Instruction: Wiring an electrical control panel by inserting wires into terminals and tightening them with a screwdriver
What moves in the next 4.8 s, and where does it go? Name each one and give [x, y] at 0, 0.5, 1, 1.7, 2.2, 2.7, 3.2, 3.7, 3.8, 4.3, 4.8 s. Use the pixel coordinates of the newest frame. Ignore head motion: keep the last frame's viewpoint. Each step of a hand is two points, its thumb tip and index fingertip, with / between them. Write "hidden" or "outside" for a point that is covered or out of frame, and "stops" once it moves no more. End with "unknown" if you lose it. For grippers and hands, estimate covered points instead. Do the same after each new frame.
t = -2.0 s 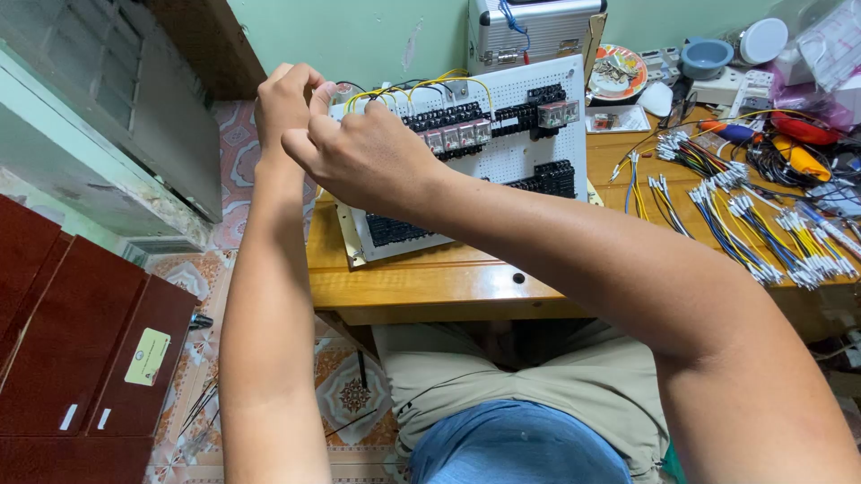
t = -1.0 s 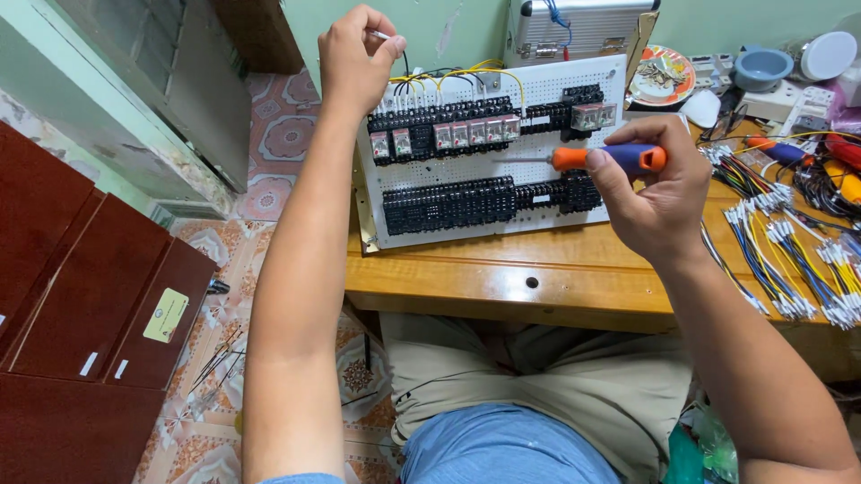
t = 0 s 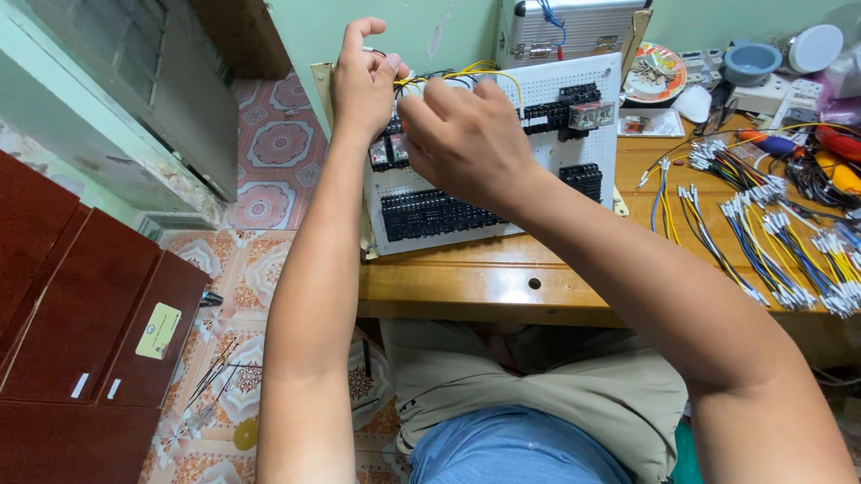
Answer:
orange and blue screwdriver: hidden hidden hidden hidden hidden hidden hidden hidden hidden [576, 111] [618, 238]
short black wire with white ends: [382, 54] [373, 52] [368, 45] [378, 60] [304, 53] [422, 181] [500, 266] [500, 267] [500, 265] [510, 266] [562, 262]
left hand: [392, 60]/[384, 29] [390, 54]/[375, 31] [379, 45]/[362, 15] [372, 36]/[354, 9] [290, 35]/[278, 42] [465, 266]/[455, 267] [496, 272]/[497, 268] [498, 273]/[499, 268] [491, 274]/[498, 268] [503, 270]/[503, 271] [557, 262]/[560, 261]
right hand: [405, 131]/[418, 121] [388, 114]/[384, 94] [387, 127]/[388, 130] [401, 111]/[390, 103] [396, 111]/[380, 102] [400, 126]/[379, 107] [406, 110]/[394, 93] [387, 122]/[377, 97] [399, 117]/[383, 105] [612, 125]/[609, 127] [587, 249]/[578, 238]

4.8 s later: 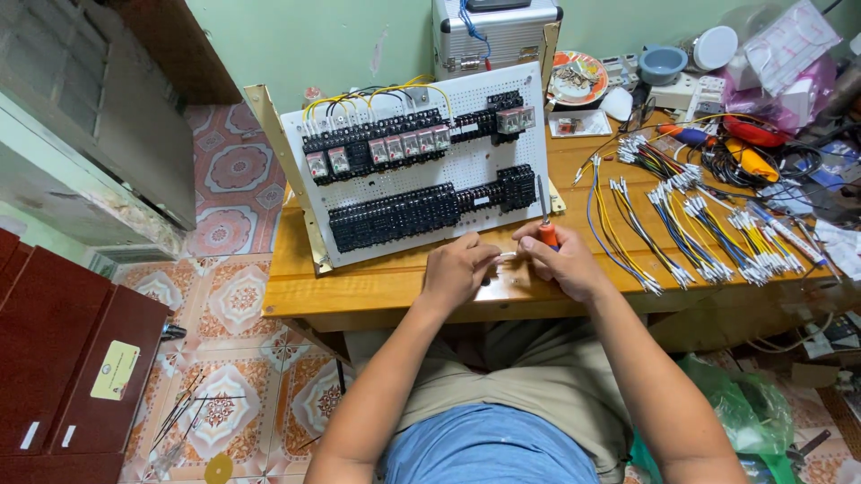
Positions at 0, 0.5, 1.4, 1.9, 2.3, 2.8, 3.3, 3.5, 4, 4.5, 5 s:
orange and blue screwdriver: [546, 229] [526, 233] [535, 236] [545, 230] [546, 228] [539, 235] [551, 229] [550, 231] [533, 242] [548, 232] [543, 235]
left hand: [495, 257]/[498, 255] [495, 254]/[492, 251] [479, 251]/[484, 244] [485, 259]/[491, 244] [483, 256]/[490, 244] [497, 257]/[496, 252] [484, 247]/[490, 245] [483, 248]/[490, 246] [499, 259]/[489, 258] [494, 255]/[484, 254] [484, 243]/[478, 245]
right hand: [520, 241]/[512, 232] [504, 248]/[505, 247] [513, 243]/[516, 246] [521, 238]/[522, 243] [521, 234]/[525, 235] [514, 241]/[518, 239] [524, 237]/[526, 234] [522, 236]/[525, 233] [511, 251]/[512, 246] [520, 238]/[523, 237] [519, 244]/[523, 243]

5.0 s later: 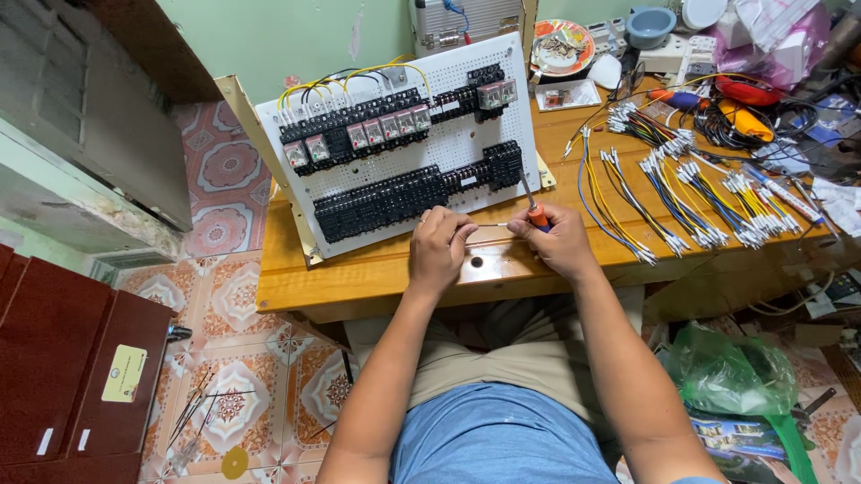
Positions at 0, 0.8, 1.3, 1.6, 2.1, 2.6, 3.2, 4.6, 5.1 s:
orange and blue screwdriver: [535, 212] [572, 249] [793, 226] [806, 230] [832, 225] [836, 233] [753, 125] [822, 142] [844, 238]
short black wire with white ends: [487, 225] [520, 236] hidden hidden hidden hidden hidden hidden hidden
left hand: [475, 224]/[470, 226] [497, 240]/[486, 214] [500, 245]/[494, 227] [503, 245]/[496, 235] stops
right hand: [512, 222]/[516, 222] [568, 261]/[571, 259] [764, 228]/[779, 242] [774, 234]/[782, 237] [796, 224]/[802, 231] [800, 230]/[806, 238] [724, 134]/[728, 139] [780, 149]/[789, 150] [805, 232]/[811, 238]

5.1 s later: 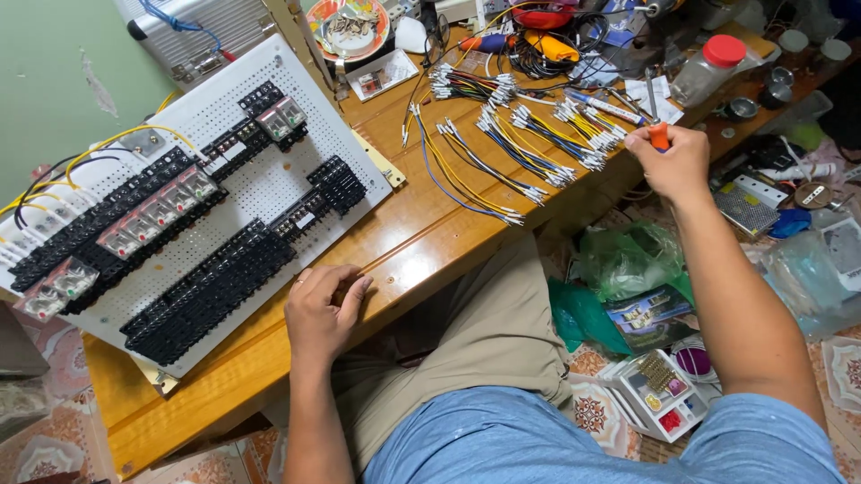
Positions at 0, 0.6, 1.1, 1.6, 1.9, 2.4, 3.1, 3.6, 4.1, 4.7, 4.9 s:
orange and blue screwdriver: [658, 132] [648, 137] [647, 135] [540, 64] [513, 61] [509, 78] [430, 137] [19, 314] outside outside outside
left hand: [368, 278]/[359, 273] [371, 280]/[362, 272] [368, 278]/[357, 273] [363, 275]/[354, 271] [365, 274]/[354, 269] [366, 275]/[355, 267] [201, 277]/[185, 267] outside [12, 197]/[3, 197] [16, 202]/outside [9, 199]/outside
right hand: [629, 137]/[634, 141] [625, 138]/[630, 144] [623, 141]/[628, 145] [523, 76]/[527, 82] [498, 71]/[503, 74] [503, 92]/[507, 84] [450, 154]/[445, 125] [40, 319]/[37, 308] outside outside outside

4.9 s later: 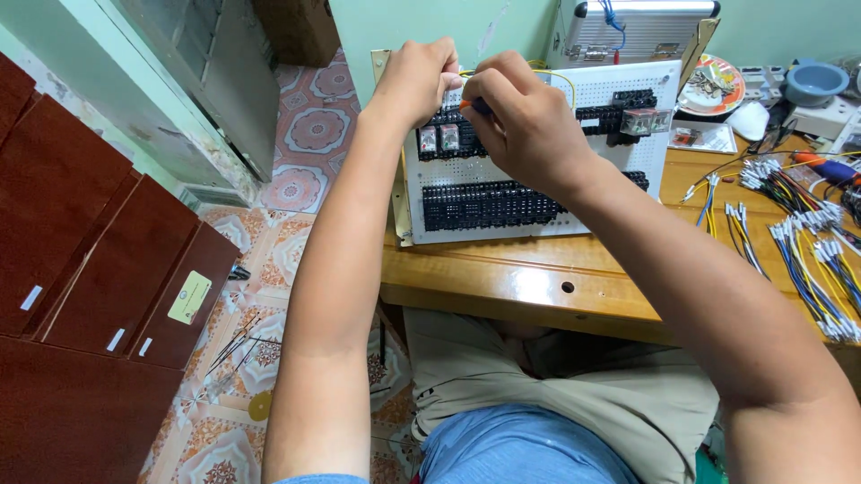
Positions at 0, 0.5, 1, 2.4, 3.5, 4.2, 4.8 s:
left hand: [453, 78]/[446, 78] [451, 76]/[447, 76] [448, 77]/[446, 77] [447, 76]/[449, 72] [447, 70]/[447, 60] stops
right hand: [471, 105]/[472, 98] [469, 101]/[468, 101] [466, 103]/[466, 102] [437, 123]/[440, 132] [448, 107]/[451, 95] [452, 90]/[442, 92] [452, 99]/[441, 97]

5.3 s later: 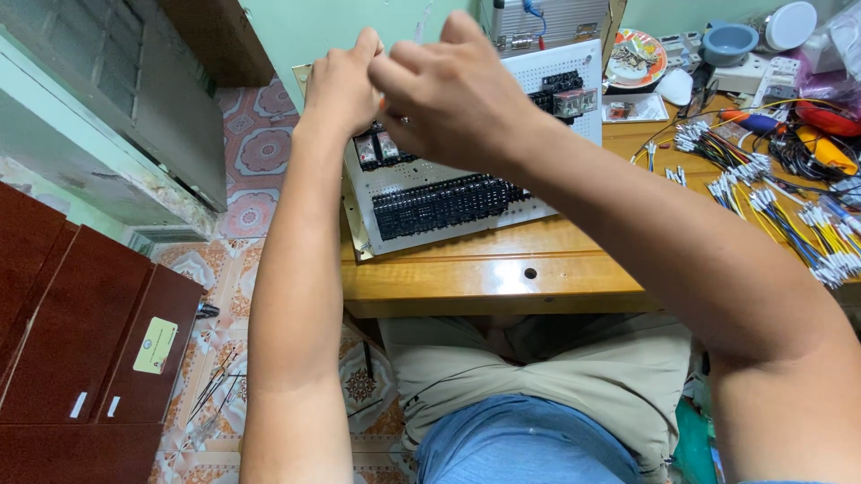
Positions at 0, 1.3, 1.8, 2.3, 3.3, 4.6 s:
orange and blue screwdriver: [386, 106] [493, 99] [477, 121] hidden hidden hidden
short black wire with white ends: hidden [437, 61] [458, 66] [462, 56] [483, 272] [483, 270]
left hand: [380, 88]/[369, 62] [412, 66]/[403, 57] [450, 57]/[441, 52] [442, 49]/[435, 43] [492, 273]/[486, 276] [493, 271]/[485, 272]
right hand: [387, 101]/[395, 84] [489, 94]/[509, 86] [478, 106]/[490, 101] [498, 109]/[488, 115] [510, 102]/[489, 79] [499, 112]/[501, 100]

